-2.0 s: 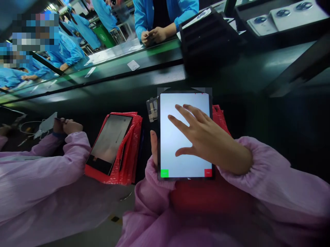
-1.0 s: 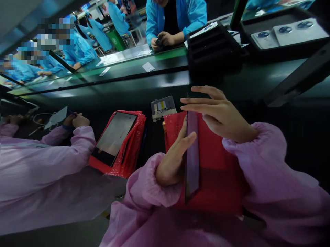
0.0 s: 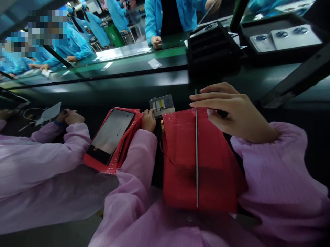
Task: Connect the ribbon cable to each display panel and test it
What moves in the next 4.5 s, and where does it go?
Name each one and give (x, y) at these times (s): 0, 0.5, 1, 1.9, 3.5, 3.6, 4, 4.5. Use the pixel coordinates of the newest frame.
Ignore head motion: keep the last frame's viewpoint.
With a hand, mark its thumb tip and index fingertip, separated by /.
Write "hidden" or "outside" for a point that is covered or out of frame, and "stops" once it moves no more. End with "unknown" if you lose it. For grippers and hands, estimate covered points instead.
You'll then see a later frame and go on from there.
display panel with silver back: (197, 150) (197, 146) (195, 145) (195, 149) hidden (226, 141) (203, 147) (199, 144)
orange ribbon cable: (163, 150) (163, 150) (163, 150) (163, 150) (163, 150) (163, 150) (163, 150) (181, 143)
left hand: (152, 115)/(153, 109) (149, 117)/(152, 109) (151, 120)/(153, 112) (152, 115)/(153, 109) (181, 177)/(177, 155) (180, 177)/(177, 154) (181, 176)/(178, 154) (182, 175)/(179, 155)

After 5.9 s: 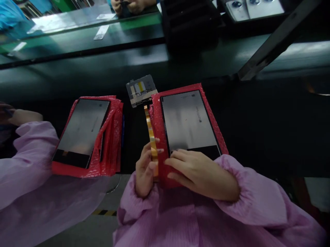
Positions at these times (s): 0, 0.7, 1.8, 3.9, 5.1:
display panel with silver back: (189, 125) (190, 127) (189, 129) hidden (220, 145)
stack of panels in red bubble sleeves: (187, 136) (188, 137) (191, 138) hidden (217, 152)
right hand: (171, 167)/(166, 165) (210, 139)/(207, 128) (201, 140)/(197, 137) unknown

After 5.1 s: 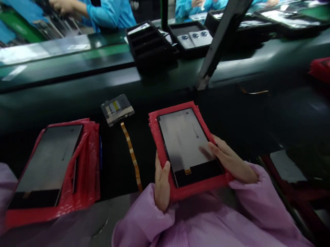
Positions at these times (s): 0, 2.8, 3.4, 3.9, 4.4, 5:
display panel with silver back: (188, 145) (225, 119) stops
display panel with silver back: (48, 165) (51, 184) (56, 184) (162, 140) (163, 138) (158, 141)
stack of panels in red bubble sleeves: (187, 152) (221, 122) stops
red bubble-wrap sleeve: (54, 172) (56, 189) (66, 190) (168, 144) (168, 142) (163, 146)
orange ribbon cable: (132, 154) (132, 154) (132, 154) (132, 154) (132, 154) (102, 143)
left hand: (165, 160)/(159, 149) (46, 229)/(53, 221) (77, 217)/(85, 209) (178, 179)/(187, 177) (144, 192)/(146, 201) (106, 161)/(112, 159)

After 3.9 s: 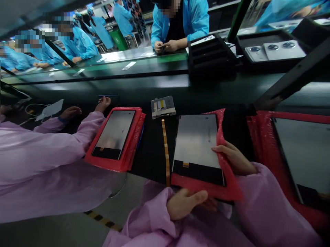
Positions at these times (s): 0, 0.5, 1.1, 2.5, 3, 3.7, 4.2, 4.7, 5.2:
display panel with silver back: (197, 148) (196, 147) (190, 148) (185, 144) stops
red bubble-wrap sleeve: (203, 155) (201, 153) (194, 154) (192, 146) stops
orange ribbon cable: (167, 151) (167, 151) (148, 130) (175, 128) (175, 124) (173, 138) (171, 140) stops
left hand: (206, 194)/(215, 198) (165, 187)/(163, 196) (149, 145)/(152, 145) (184, 185)/(178, 162) (184, 185)/(182, 163) (184, 182)/(183, 172) (181, 182)/(180, 183) (179, 181)/(179, 179) (179, 181)/(179, 179)
right hand: (210, 147)/(208, 143) (209, 148)/(213, 146) (204, 149)/(208, 147) (189, 143)/(189, 145) (187, 140)/(187, 143) (183, 163)/(183, 164) (183, 166)/(180, 167) stops

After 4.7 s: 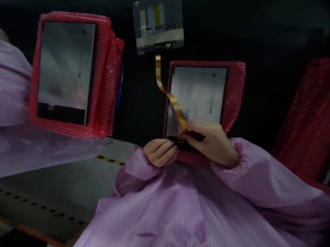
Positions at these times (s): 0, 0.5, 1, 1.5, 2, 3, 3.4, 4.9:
display panel with silver back: (196, 105) (196, 105) (196, 105) (196, 105) (196, 105) (196, 105) (196, 105) (211, 124)
orange ribbon cable: (169, 95) (168, 96) (167, 96) (167, 96) (167, 97) (166, 96) (166, 97) (169, 50)
left hand: (176, 149)/(177, 148) (176, 149)/(177, 148) (176, 149)/(177, 148) (176, 149)/(177, 149) (176, 150)/(179, 145) (176, 151)/(180, 146) (176, 150)/(181, 144) (138, 42)/(143, 27)
right hand: (183, 135)/(180, 136) (183, 135)/(181, 136) (182, 136)/(180, 137) (183, 136)/(180, 141) (184, 137)/(183, 145) (183, 138)/(183, 144) (184, 137)/(179, 140) (216, 125)/(242, 85)

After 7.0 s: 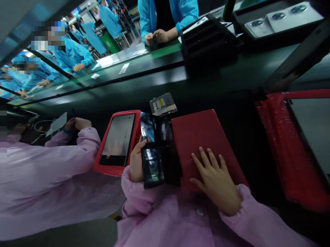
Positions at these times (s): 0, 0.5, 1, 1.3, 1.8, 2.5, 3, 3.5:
display panel with silver back: hidden (177, 143) (187, 142) (186, 141) (184, 141) (185, 143) (189, 142) (185, 142)
right hand: (191, 174)/(192, 154) (202, 154)/(207, 134) (195, 171)/(176, 134) (198, 168)/(175, 138) (193, 171)/(174, 137) (192, 171)/(174, 138) (189, 169)/(174, 138) (196, 165)/(188, 127)

